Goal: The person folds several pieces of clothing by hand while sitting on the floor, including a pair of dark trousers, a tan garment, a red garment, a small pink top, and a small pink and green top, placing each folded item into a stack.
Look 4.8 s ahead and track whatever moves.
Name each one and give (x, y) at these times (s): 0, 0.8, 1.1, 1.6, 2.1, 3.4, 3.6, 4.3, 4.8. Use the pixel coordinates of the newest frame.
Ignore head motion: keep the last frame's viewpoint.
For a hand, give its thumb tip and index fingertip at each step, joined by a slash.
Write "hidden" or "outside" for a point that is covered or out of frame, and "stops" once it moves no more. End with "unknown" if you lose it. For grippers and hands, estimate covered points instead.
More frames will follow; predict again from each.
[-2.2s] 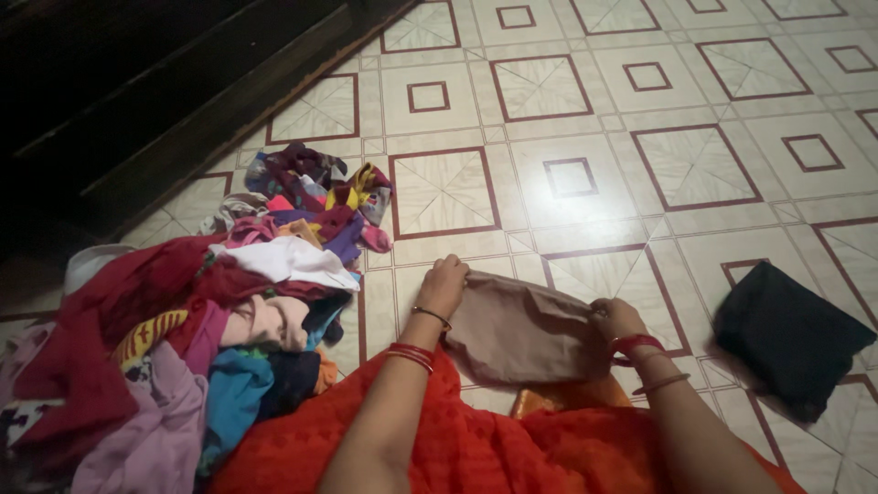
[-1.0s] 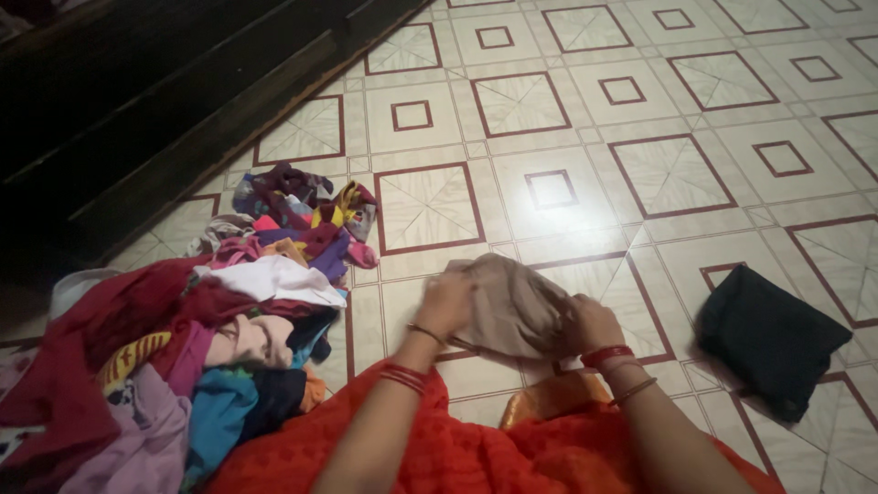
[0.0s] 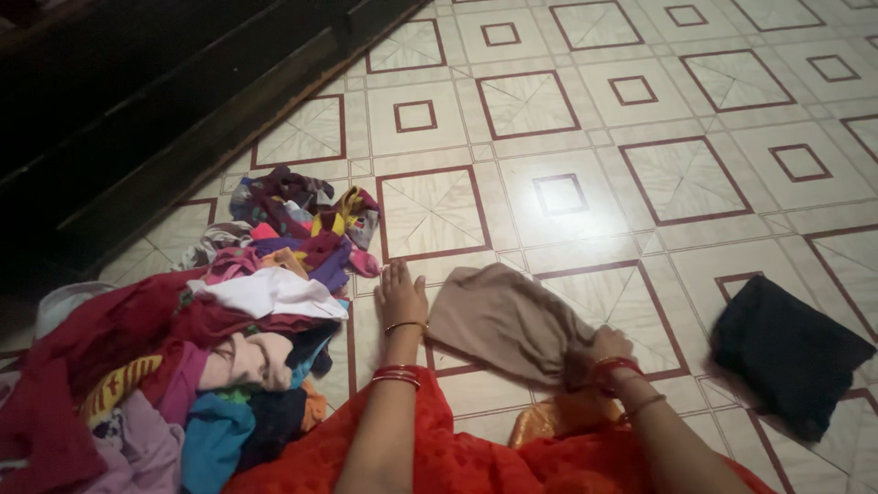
tan garment: (508, 325) (516, 319) (506, 318) (518, 328) (510, 323) (512, 316) (513, 313) (512, 320) (524, 309)
left hand: (423, 277)/(402, 259) (463, 308)/(450, 276) (537, 309)/(532, 282) (537, 320)/(526, 289) (501, 306)/(494, 290) (557, 331)/(553, 298) (543, 340)/(534, 300) (539, 316)/(519, 284) (512, 301)/(520, 287)
right hand: (566, 348)/(600, 341) (574, 336)/(597, 316) (569, 309)/(587, 305) (584, 292)/(557, 296) (533, 352)/(537, 294) (527, 368)/(530, 324) (526, 370)/(534, 324) (532, 315)/(523, 324) (515, 326)/(521, 295)

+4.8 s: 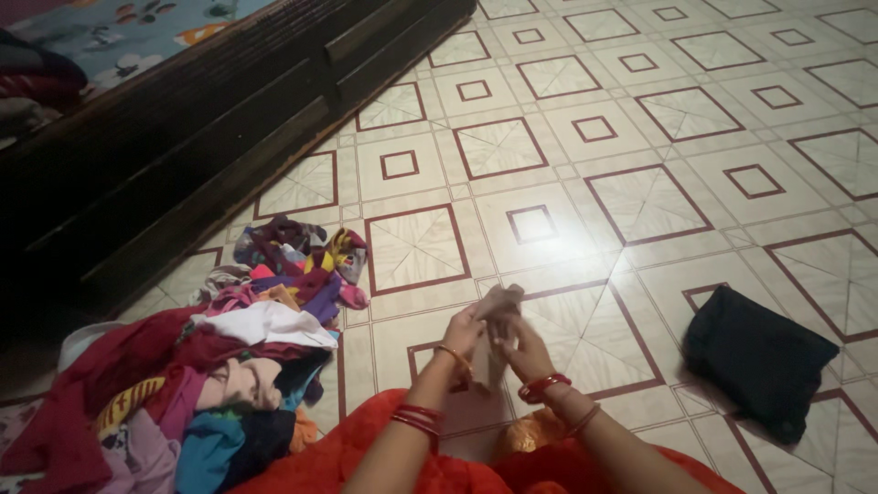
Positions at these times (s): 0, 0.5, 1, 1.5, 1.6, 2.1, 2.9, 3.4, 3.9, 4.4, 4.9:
tan garment: (495, 322) (500, 365) (510, 320) (544, 297) (574, 283) (777, 302) (746, 322) (757, 339) stops
red pants with green side stripe: (110, 364) (110, 364) (110, 364) (110, 364) (110, 364) (110, 364) (110, 364) (110, 364) (110, 364) (110, 364) (85, 407)
left hand: (488, 317)/(496, 304) (494, 336)/(509, 328) (479, 309)/(481, 299) (479, 334)/(463, 314) (487, 351)/(474, 315) (494, 359)/(484, 324) (487, 357)/(478, 320) (492, 361)/(479, 324) (481, 373)/(474, 335) (381, 312)/(366, 304) (123, 340)/(72, 341)
right hand: (493, 341)/(497, 312) (520, 335)/(521, 321) (556, 290)/(542, 283) (564, 298)/(564, 301) (590, 290)/(590, 292) (775, 324)/(765, 322) (751, 355)/(753, 364) (683, 306)/(683, 312) (654, 303)/(654, 311) (595, 325)/(597, 314) (568, 331)/(571, 320)

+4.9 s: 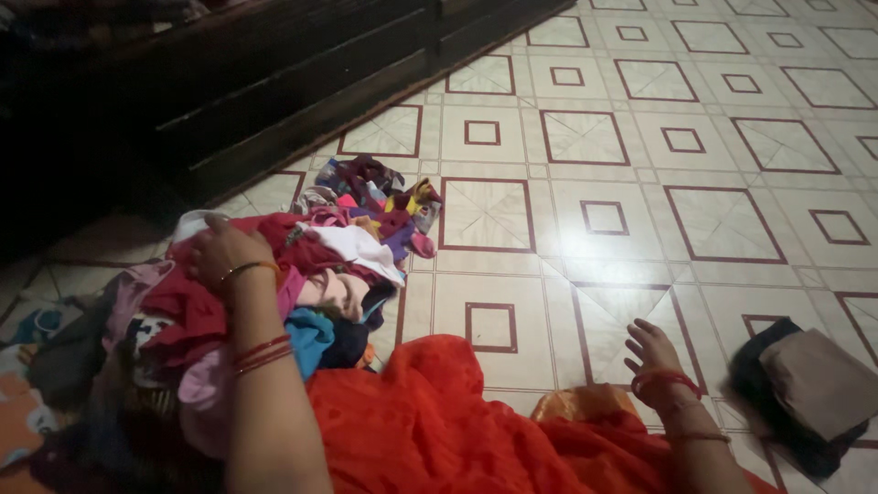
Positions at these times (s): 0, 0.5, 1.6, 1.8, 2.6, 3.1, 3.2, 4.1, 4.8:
red pants with green side stripe: (219, 274) (270, 241) (603, 339) (595, 337) (574, 335) (565, 324) (575, 311) (660, 350) (571, 367)
white and pink clothes bunch: (354, 250) (375, 246) (455, 286) (455, 290) (363, 229) stops
left hand: (248, 230)/(209, 220) (294, 199)/(290, 192) (477, 325)/(482, 296) (472, 318)/(479, 281) (489, 283)/(493, 237) (569, 279)/(581, 278) (591, 280)/(595, 271) (548, 246)/(574, 231) (491, 245)/(501, 228)
right hand: (633, 329)/(635, 321) (612, 329)/(614, 318) (673, 314)/(647, 304) (643, 318)/(622, 328) (632, 314)/(613, 310) (598, 319)/(581, 298) (574, 348)/(582, 303) (749, 341)/(751, 318) (676, 425)/(654, 355)

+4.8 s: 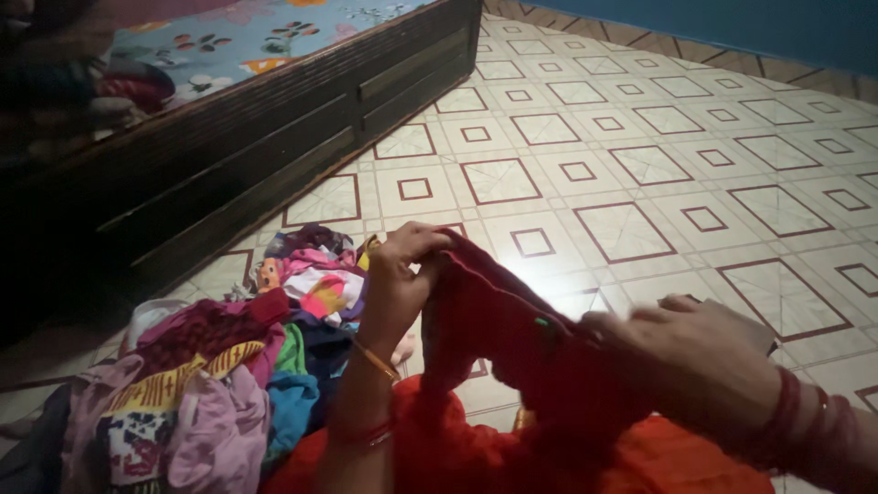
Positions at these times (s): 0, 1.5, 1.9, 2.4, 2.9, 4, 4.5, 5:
red pants with green side stripe: (528, 350) (532, 298) (551, 316) (580, 307) (585, 296) (592, 242) (535, 359) (533, 349)
left hand: (446, 259)/(452, 243) (560, 286)/(532, 243) (539, 273)/(516, 237) (548, 274)/(536, 248) (547, 287)/(536, 265) (386, 305)/(393, 292) (405, 328)/(402, 305) (435, 306)/(426, 292)
right hand: (615, 371)/(586, 322) (560, 265)/(547, 204) (543, 251)/(543, 245) (575, 224)/(566, 214) (582, 203)/(575, 186) (707, 153)/(710, 163) (630, 329)/(643, 334) (601, 342)/(614, 314)

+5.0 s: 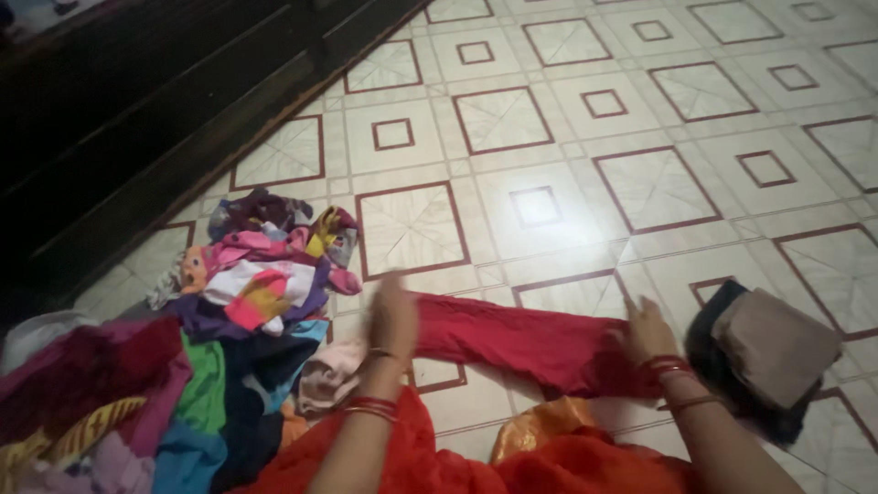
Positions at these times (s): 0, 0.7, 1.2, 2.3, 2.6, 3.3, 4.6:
tan garment: (775, 344) (775, 344) (777, 314) (770, 316) (766, 312) (708, 244) (680, 269)
folded dark trousers: (744, 377) (744, 377) (744, 377) (744, 377) (744, 377) (744, 377) (803, 352)
red pants with green side stripe: (528, 343) (513, 328) (519, 324) stops
left hand: (412, 294)/(400, 276) (461, 329)/(445, 293) stops
right hand: (611, 330)/(629, 295) (545, 368)/(558, 315) (744, 316)/(781, 317) (765, 332)/(786, 349) (778, 326)/(770, 332) (721, 269)/(737, 258) (706, 344)/(737, 307)

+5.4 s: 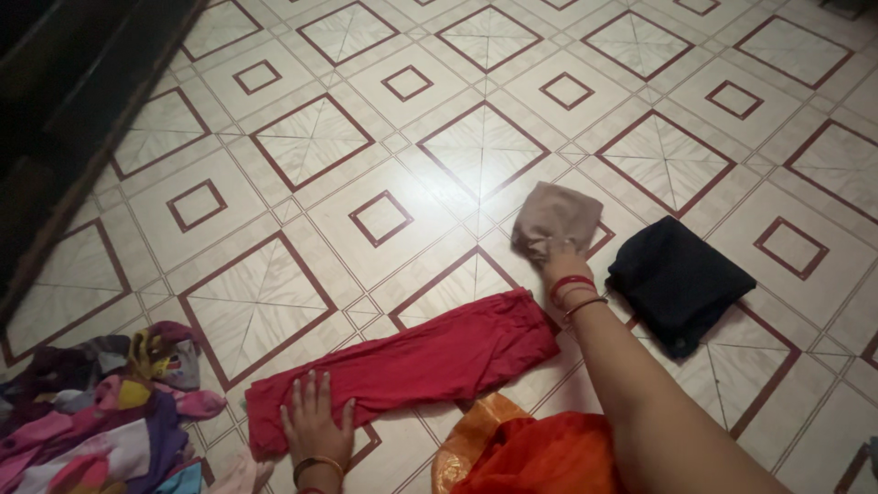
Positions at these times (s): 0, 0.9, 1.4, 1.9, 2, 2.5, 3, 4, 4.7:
tan garment: (557, 222) (592, 242) stops
red pants with green side stripe: (409, 366) (409, 366) (409, 386) (423, 387) (421, 380) (421, 348) (426, 352) (454, 355) (438, 358)
left hand: (351, 400)/(323, 371) (352, 399)/(322, 369) (510, 385)/(485, 339) (297, 404)/(272, 376) (284, 402)/(270, 374) (247, 387)/(253, 383) (266, 411)/(276, 402) (303, 363)/(284, 355) (435, 376)/(409, 338)
right hand: (540, 261)/(550, 237) (492, 373)/(482, 320) (494, 404)/(491, 337) (507, 399)/(497, 337) (510, 364)/(502, 312) (555, 297)/(548, 283) (563, 355)/(552, 343) (543, 387)/(557, 356) (554, 374)/(559, 353)

